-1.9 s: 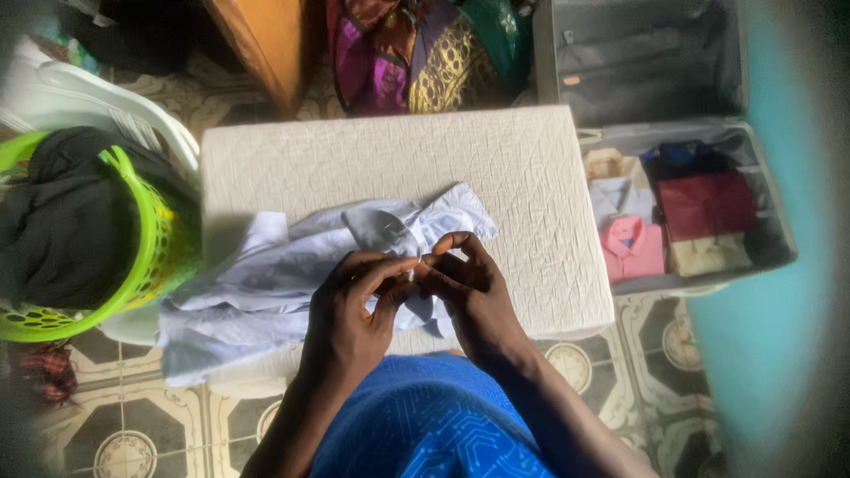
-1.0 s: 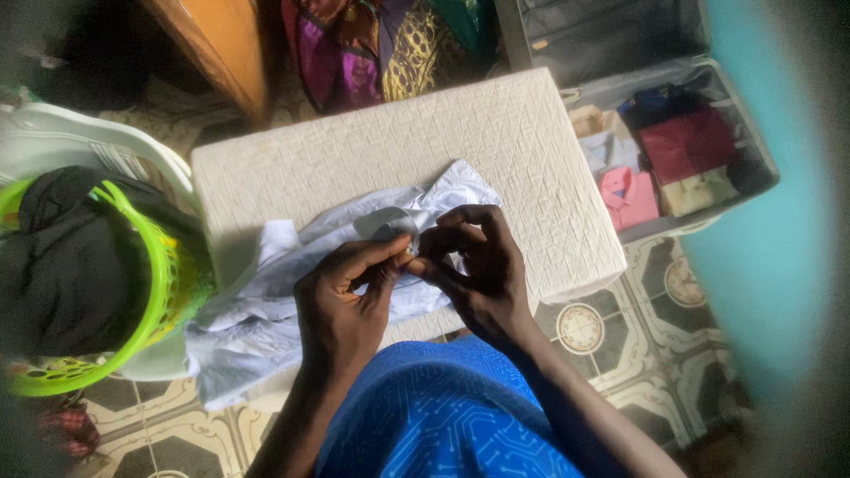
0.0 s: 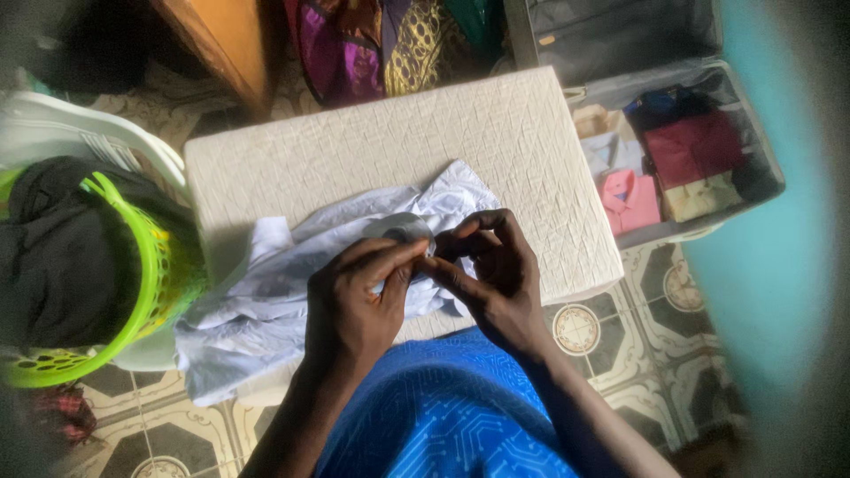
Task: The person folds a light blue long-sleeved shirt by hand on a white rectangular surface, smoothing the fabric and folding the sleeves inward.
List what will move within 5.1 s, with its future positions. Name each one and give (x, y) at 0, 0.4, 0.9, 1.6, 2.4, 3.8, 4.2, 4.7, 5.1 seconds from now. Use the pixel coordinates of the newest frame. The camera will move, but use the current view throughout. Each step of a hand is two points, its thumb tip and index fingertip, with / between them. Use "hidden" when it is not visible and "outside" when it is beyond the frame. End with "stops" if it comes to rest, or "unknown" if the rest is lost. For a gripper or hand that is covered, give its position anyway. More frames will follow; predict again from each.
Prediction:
light blue long-sleeved shirt: (303, 266) (313, 264) (311, 263) (293, 263) (279, 269) (328, 271) (317, 272) (328, 272) (327, 269)
left hand: (406, 260)/(416, 237) (426, 266)/(433, 242) (416, 259)/(414, 248) (388, 263)/(382, 280) (357, 243)/(361, 269) (394, 247)/(409, 241) (406, 239)/(407, 257) (435, 252)/(434, 250) (431, 245)/(405, 230)
right hand: (435, 268)/(460, 237) (443, 266)/(472, 238) (436, 278)/(464, 245) (416, 276)/(439, 244) (450, 261)/(447, 257) (462, 287)/(466, 271) (477, 292)/(471, 280) (463, 265)/(453, 248) (465, 253)/(460, 249)

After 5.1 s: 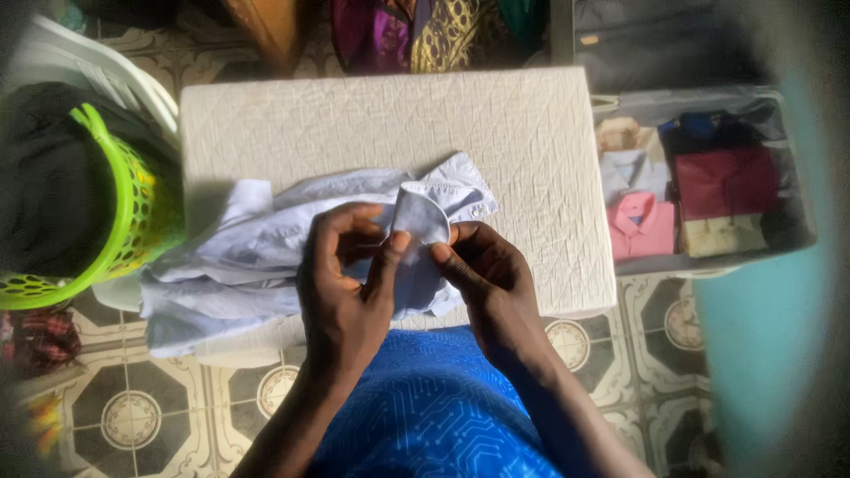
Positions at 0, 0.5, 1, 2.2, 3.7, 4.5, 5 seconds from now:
light blue long-sleeved shirt: (290, 246) (305, 245) (304, 246) (313, 242) stops
left hand: (401, 237)/(380, 218) (431, 257)/(417, 231) (417, 252)/(417, 242) (424, 250)/(423, 230) (402, 243)/(413, 245) (400, 272)/(424, 247) (401, 267)/(419, 252)
right hand: (438, 251)/(435, 246) (436, 257)/(433, 236) (436, 249)/(438, 229) (454, 233)/(455, 216) (440, 259)/(433, 245) (439, 268)/(447, 244) (446, 277)/(444, 254)

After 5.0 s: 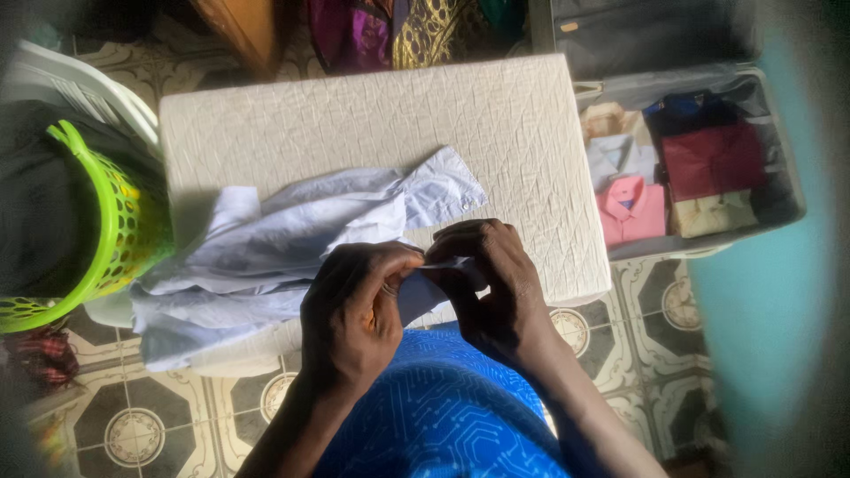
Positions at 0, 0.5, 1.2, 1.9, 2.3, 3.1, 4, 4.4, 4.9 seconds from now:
light blue long-sleeved shirt: (303, 247) (297, 247) (298, 248) (299, 247) (295, 253) (291, 253) (289, 259) (280, 253) (282, 252)
left hand: (394, 267)/(410, 252) (414, 268)/(414, 258) (421, 264)/(416, 251) (423, 277)/(427, 255) (432, 269)/(439, 251) (425, 264)/(422, 248) (412, 269)/(366, 221) (403, 260)/(393, 246) (400, 254)/(390, 245)
right hand: (439, 275)/(437, 253) (444, 273)/(447, 257) (445, 276)/(438, 257) (455, 276)/(460, 251) (459, 257)/(459, 244) (444, 254)/(442, 246) (435, 262)/(429, 256) (406, 286)/(415, 262) (415, 287)/(422, 263)

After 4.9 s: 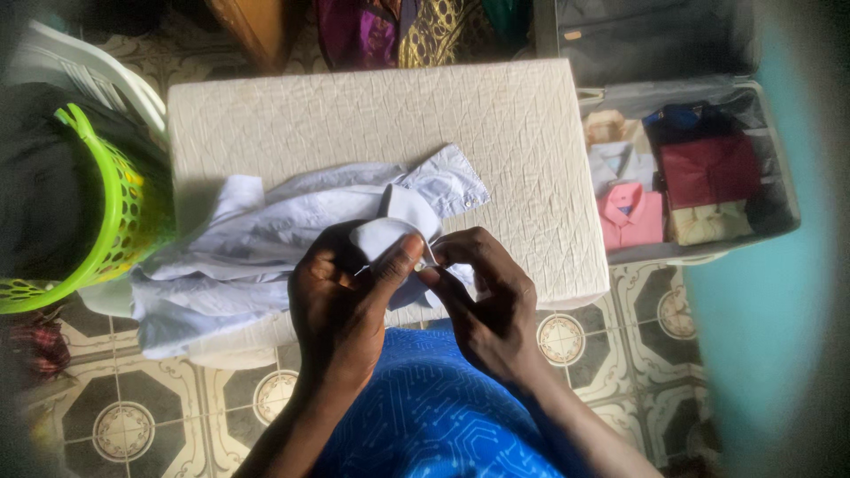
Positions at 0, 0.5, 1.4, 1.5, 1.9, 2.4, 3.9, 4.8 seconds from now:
light blue long-sleeved shirt: (295, 239) (296, 242) (288, 237) (288, 237) (303, 236) (304, 237) (308, 238) (320, 241)
left hand: (410, 246)/(400, 237) (424, 255)/(400, 224) (393, 241)/(368, 207) (394, 242)/(378, 215) (404, 241)/(409, 245) (420, 251)/(405, 278) (404, 242)/(385, 291) (427, 253)/(420, 273)
right hand: (423, 280)/(431, 257) (448, 267)/(440, 269) (425, 260)/(427, 249) (428, 265)/(441, 226) (469, 232)/(451, 228) (477, 222)/(461, 229) (474, 236)/(472, 238) (475, 260)/(464, 224)

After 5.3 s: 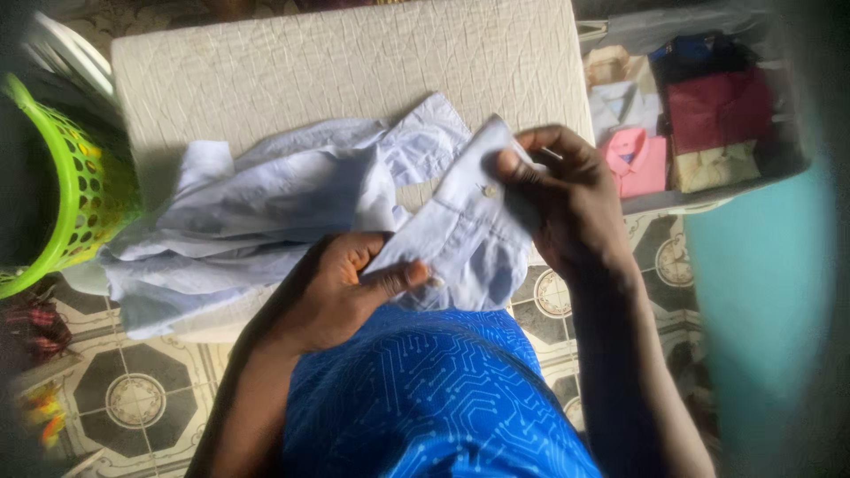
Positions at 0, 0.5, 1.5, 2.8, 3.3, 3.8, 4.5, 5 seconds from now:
light blue long-sleeved shirt: (299, 212) (283, 210) (308, 177) (323, 212) (323, 208) (317, 201) (314, 200) (327, 209)
left hand: (425, 282)/(427, 283) (364, 230)/(364, 262) (375, 217)/(360, 206) (367, 280)/(363, 240) (373, 254)/(388, 266) (307, 280)/(327, 249) (283, 248)/(339, 238) (361, 243)/(375, 234)
right hand: (504, 155)/(506, 143) (483, 200)/(492, 145) (584, 87)/(602, 36) (423, 283)/(436, 230) (411, 279)/(403, 255) (420, 237)/(414, 207) (402, 231)/(405, 229) (560, 197)/(545, 187)

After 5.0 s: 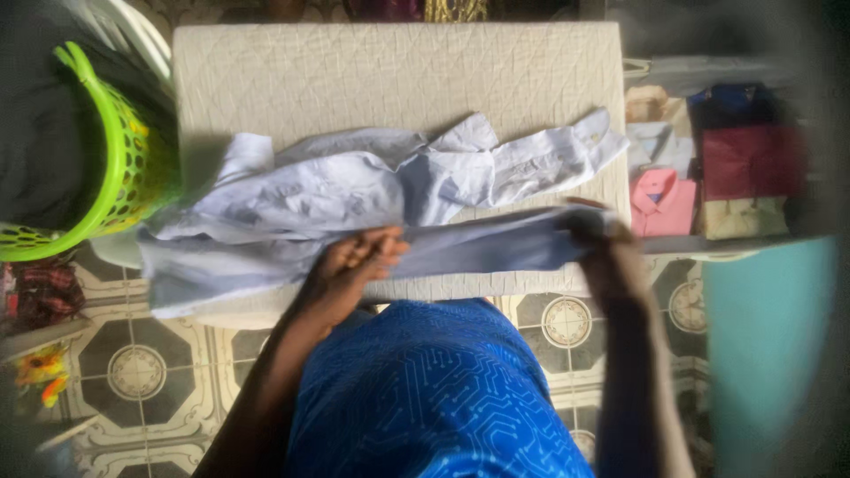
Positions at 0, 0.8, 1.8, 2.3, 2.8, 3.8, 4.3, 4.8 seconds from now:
light blue long-sleeved shirt: (352, 206) (344, 209) (387, 223) (399, 217) (406, 223) outside outside (423, 163)
left hand: (384, 244)/(396, 235) (301, 230)/(303, 224) (360, 282)/(317, 245) (364, 243)/(340, 213) (275, 158)/(251, 148) unknown
right hand: (585, 217)/(571, 206) (392, 204)/(391, 172) (586, 259)/(606, 248) (462, 241)/(506, 173) (542, 151)/(545, 145) outside outside (481, 204)/(485, 180)

